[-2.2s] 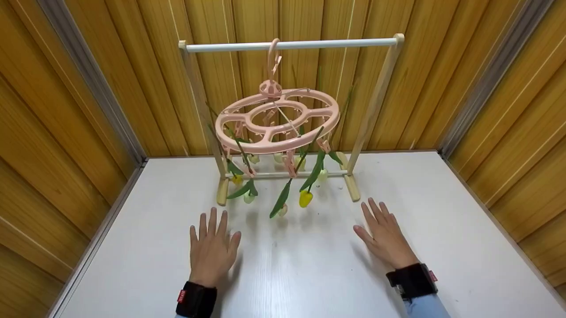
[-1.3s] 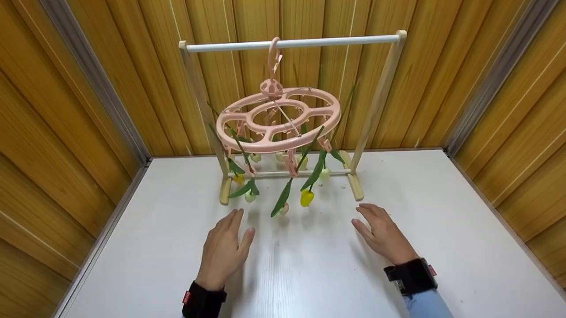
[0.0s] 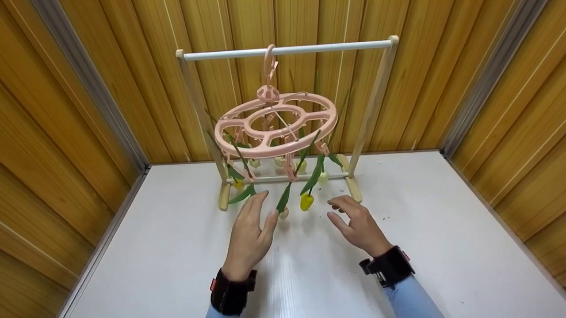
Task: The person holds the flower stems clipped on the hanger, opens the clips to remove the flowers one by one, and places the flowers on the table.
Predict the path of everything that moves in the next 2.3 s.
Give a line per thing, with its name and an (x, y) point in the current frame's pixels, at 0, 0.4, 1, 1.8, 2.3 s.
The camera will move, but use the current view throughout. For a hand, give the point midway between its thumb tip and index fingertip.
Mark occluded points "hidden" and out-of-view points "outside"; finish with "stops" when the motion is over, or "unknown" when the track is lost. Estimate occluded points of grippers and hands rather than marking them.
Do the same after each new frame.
left hand: (278, 204) (285, 196) (287, 179) (287, 173) (292, 167)
right hand: (332, 211) (316, 204) (300, 190) (294, 189) (293, 190)

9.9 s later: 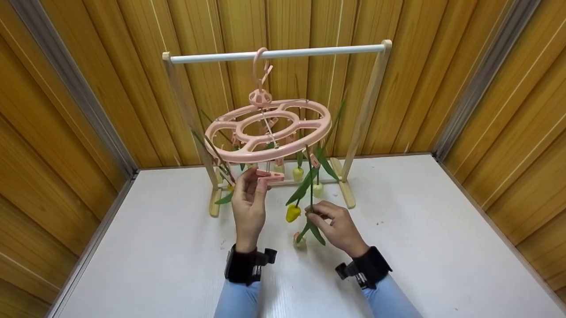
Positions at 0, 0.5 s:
pale pink tulip: (310, 208) (322, 208)
right hand: (311, 216) (323, 216)

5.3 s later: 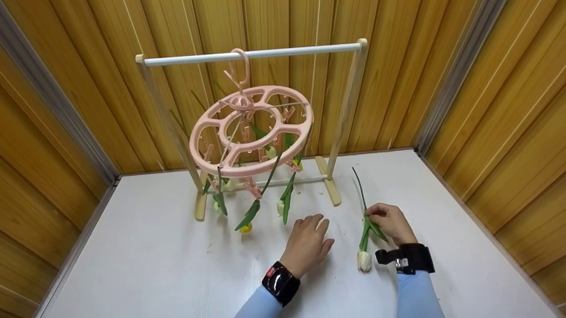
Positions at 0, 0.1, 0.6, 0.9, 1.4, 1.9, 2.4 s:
left hand: (335, 233) (335, 236) (335, 241) (337, 238) (341, 232) (341, 219) (337, 200)
right hand: (373, 219) (373, 223) (369, 228) (370, 223) (371, 216) (371, 207) (366, 197)

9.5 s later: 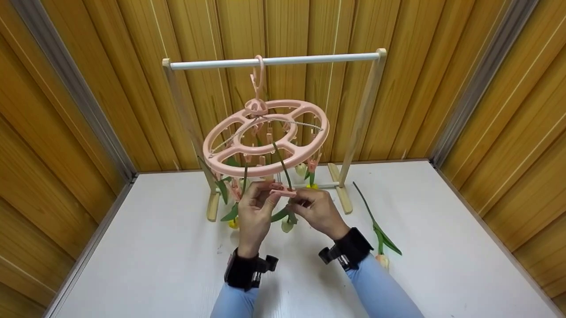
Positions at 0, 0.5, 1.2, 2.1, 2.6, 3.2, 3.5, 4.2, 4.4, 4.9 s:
white tulip: (292, 197) (294, 196) (298, 196) (315, 197) (331, 199) (346, 204) (356, 202) (366, 204) (368, 205) (371, 208)
left hand: (283, 190) (282, 190) (282, 189) (282, 188) (281, 188) (279, 187) (283, 193) (296, 207) (300, 209) (305, 212)
right hand: (292, 208) (295, 208) (298, 209) (314, 206) (329, 207) (346, 209) (354, 209) (367, 210) (369, 211) (372, 214)

